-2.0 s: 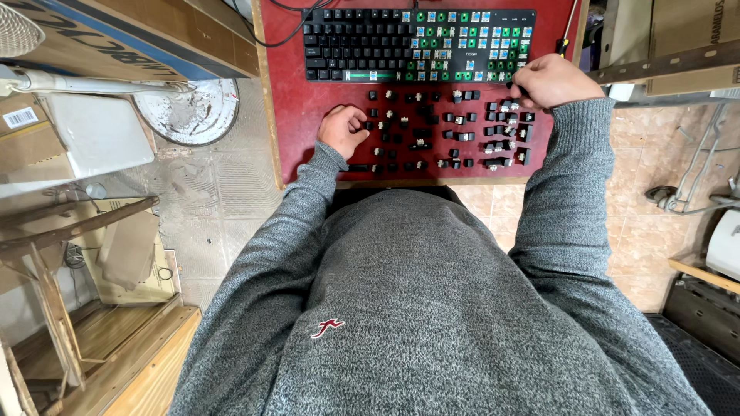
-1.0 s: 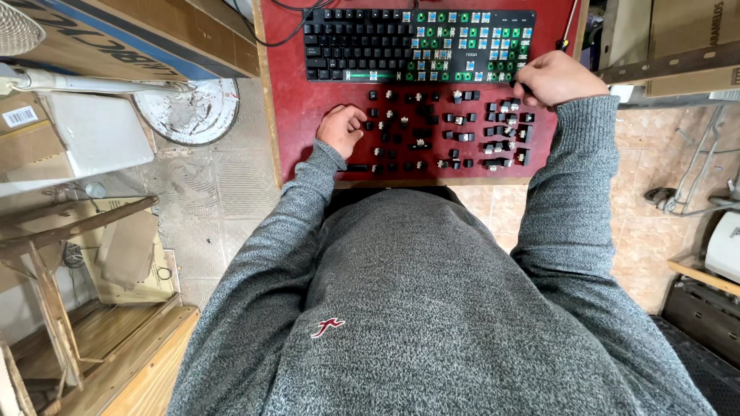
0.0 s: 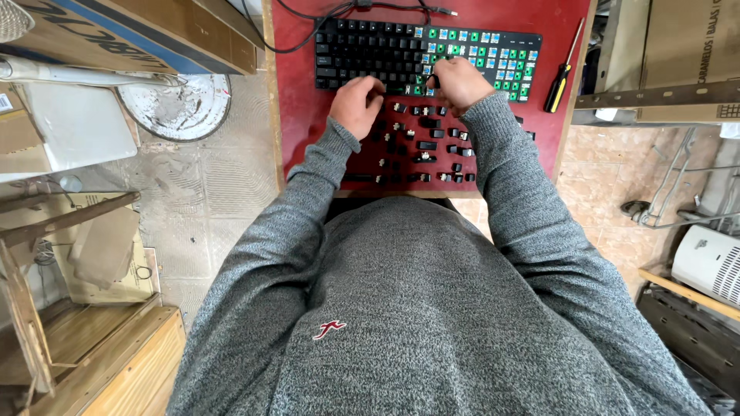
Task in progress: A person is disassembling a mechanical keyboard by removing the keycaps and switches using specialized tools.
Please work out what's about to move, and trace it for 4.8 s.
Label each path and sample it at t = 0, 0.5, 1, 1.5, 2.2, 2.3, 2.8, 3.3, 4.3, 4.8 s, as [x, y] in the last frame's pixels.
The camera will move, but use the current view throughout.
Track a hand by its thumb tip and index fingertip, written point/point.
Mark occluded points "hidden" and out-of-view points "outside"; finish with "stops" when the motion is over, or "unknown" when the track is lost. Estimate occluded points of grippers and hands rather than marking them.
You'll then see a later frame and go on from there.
black-handled wire keycap puller: [432, 81] [424, 79] [415, 72] [423, 74] [426, 76] [426, 76] [427, 74] [433, 58] [441, 34] [427, 36]
left hand: [378, 96]/[381, 91] [392, 80]/[407, 53] [402, 88]/[416, 55] [377, 79]/[411, 55] [404, 85]/[413, 62] [405, 84]/[413, 68] [404, 85]/[409, 74] [408, 80]/[413, 65] [415, 56]/[417, 30] [417, 53]/[422, 36]
right hand: [439, 70]/[430, 88] [430, 65]/[422, 89] [417, 68]/[425, 89] [428, 70]/[427, 92] [427, 78]/[428, 96] [428, 79]/[429, 97] [425, 57]/[421, 76] [435, 42]/[430, 63] [443, 23]/[438, 38] [429, 36]/[444, 53]

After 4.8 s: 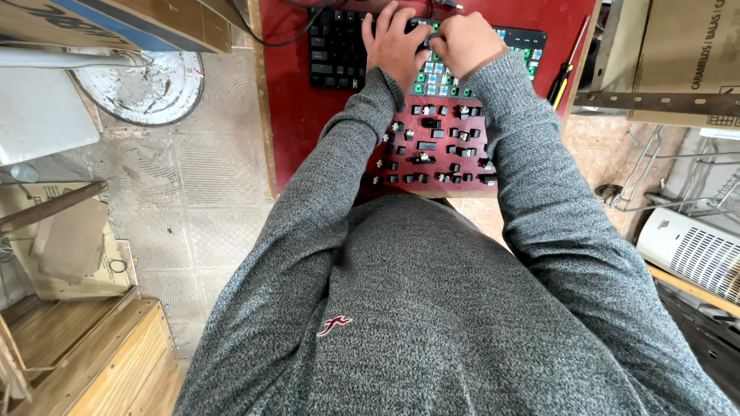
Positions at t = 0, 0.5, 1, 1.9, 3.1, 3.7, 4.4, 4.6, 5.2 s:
black-handled wire keycap puller: [435, 35] [443, 34] [477, 54] [457, 95] [482, 66] [486, 41] [466, 39] [468, 38] [477, 33]
black keycap: hidden hidden [432, 77] [426, 112] [428, 85] [409, 56] [390, 56] [387, 56] [381, 56]
left hand: [421, 50]/[427, 33] [425, 50]/[431, 37] [437, 81]/[445, 68] [424, 115]/[424, 107] [430, 81]/[429, 81] [410, 60]/[418, 50] [387, 57]/[389, 48] [383, 53]/[390, 49] [381, 55]/[381, 51]
right hand: [436, 35]/[452, 54] [442, 33]/[463, 54] [468, 54]/[479, 79] [441, 100]/[472, 119] [475, 68]/[483, 93] [479, 40]/[490, 67] [458, 40]/[472, 64] [462, 35]/[467, 61] [472, 35]/[484, 53]

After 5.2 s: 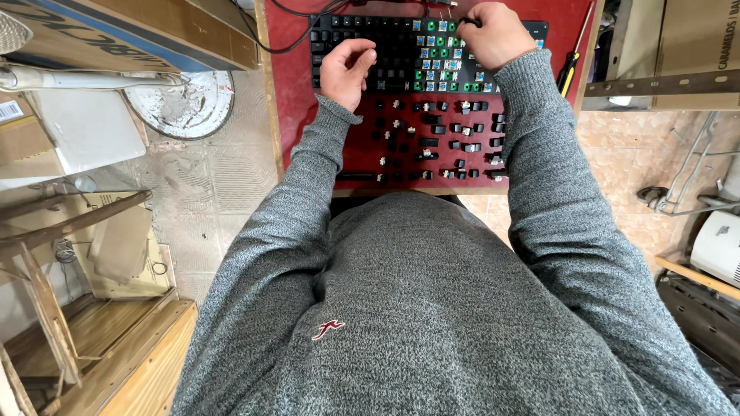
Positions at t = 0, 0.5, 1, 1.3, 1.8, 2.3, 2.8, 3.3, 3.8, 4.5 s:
black-handled wire keycap puller: [466, 22] [455, 28] [452, 32] [451, 34] [455, 38] [460, 44] [464, 43] [467, 43] stops
black keycap: [373, 52] [372, 55] [371, 73] [375, 79] [374, 87] [366, 103] [366, 109] stops
left hand: [373, 51]/[373, 47] [372, 59]/[372, 44] [374, 80]/[370, 64] [377, 88]/[373, 71] [374, 92]/[373, 78] [368, 108]/[369, 97] [366, 114]/[367, 104] stops
right hand: [462, 25]/[474, 41] [452, 34]/[460, 49] [445, 36]/[458, 51] [446, 39]/[459, 55] [447, 42]/[460, 59] [453, 48]/[465, 65] [459, 47]/[457, 65] [459, 46]/[460, 60] stops

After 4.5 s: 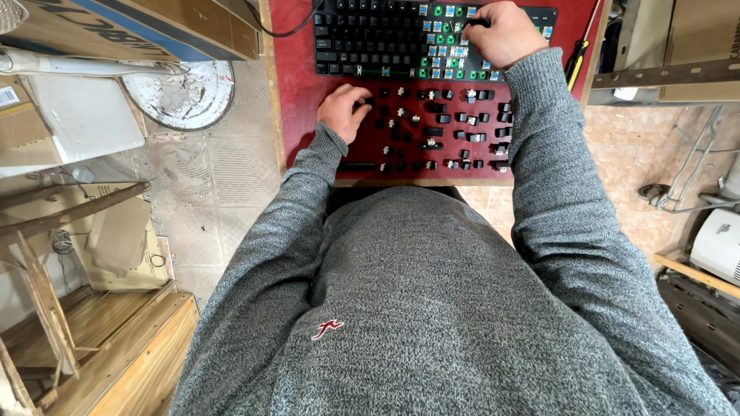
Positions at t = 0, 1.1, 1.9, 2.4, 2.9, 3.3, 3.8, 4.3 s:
black-handled wire keycap puller: [475, 22] [481, 24] [490, 26] [495, 23] [508, 17] [515, 17] [533, 15] [541, 13]
left hand: [367, 106]/[370, 96] [372, 106]/[371, 95] [386, 90]/[378, 87] [382, 88]/[375, 87] stops
right hand: [467, 27]/[469, 42] [474, 30]/[474, 46] [481, 32]/[483, 47] [485, 30]/[485, 42] [499, 26]/[493, 25] [506, 26]/[503, 29] [525, 23]/[517, 25] [536, 20]/[528, 22]

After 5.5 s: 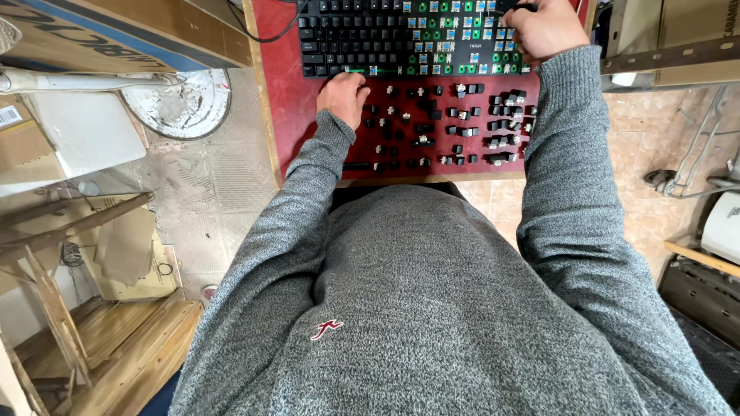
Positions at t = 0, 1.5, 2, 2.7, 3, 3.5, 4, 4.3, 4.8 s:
black-handled wire keycap puller: [518, 8] [509, 10] [515, 14] [498, 4] outside outside outside outside outside
left hand: [366, 89]/[362, 84] [362, 86]/[358, 82] [371, 89]/[362, 84] [362, 75]/[356, 74] [368, 36]/[371, 29] [394, 11]/outside [400, 5]/outside [399, 3]/outside [393, 2]/outside
right hand: [510, 18]/[506, 18] [502, 21]/[500, 20] [505, 26]/[507, 25] [493, 13]/[485, 21] [442, 6]/[434, 14] outside/[418, 4] outside/[424, 12] outside/[420, 9] outside

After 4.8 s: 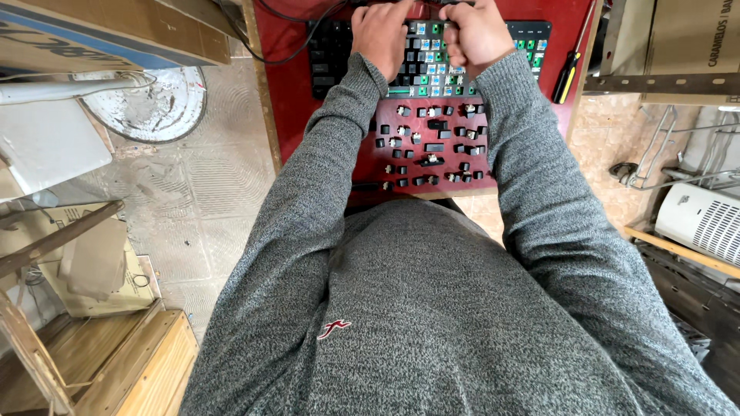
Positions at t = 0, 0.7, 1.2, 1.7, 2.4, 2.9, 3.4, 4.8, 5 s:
black-handled wire keycap puller: [449, 3] [435, 40] [437, 46] [429, 43] [455, 32] [460, 36] [462, 50] [474, 57] [473, 55]
black keycap: hidden hidden hidden [421, 42] [425, 31] [422, 35] [422, 54] [419, 69] [415, 65]
left hand: [404, 29]/[413, 4] [406, 53]/[417, 35] [410, 50]/[420, 41] [416, 48]/[422, 33] [424, 35]/[429, 25] [422, 42]/[430, 22] [428, 59]/[433, 38] [421, 72]/[428, 54] [422, 76]/[428, 57]
right hand: [448, 16]/[443, 22] [432, 44]/[434, 58] [431, 47]/[443, 63] [429, 47]/[445, 59] [452, 40]/[460, 48] [455, 44]/[457, 45] [457, 60]/[454, 67] [465, 71]/[462, 84] [464, 70]/[461, 82]

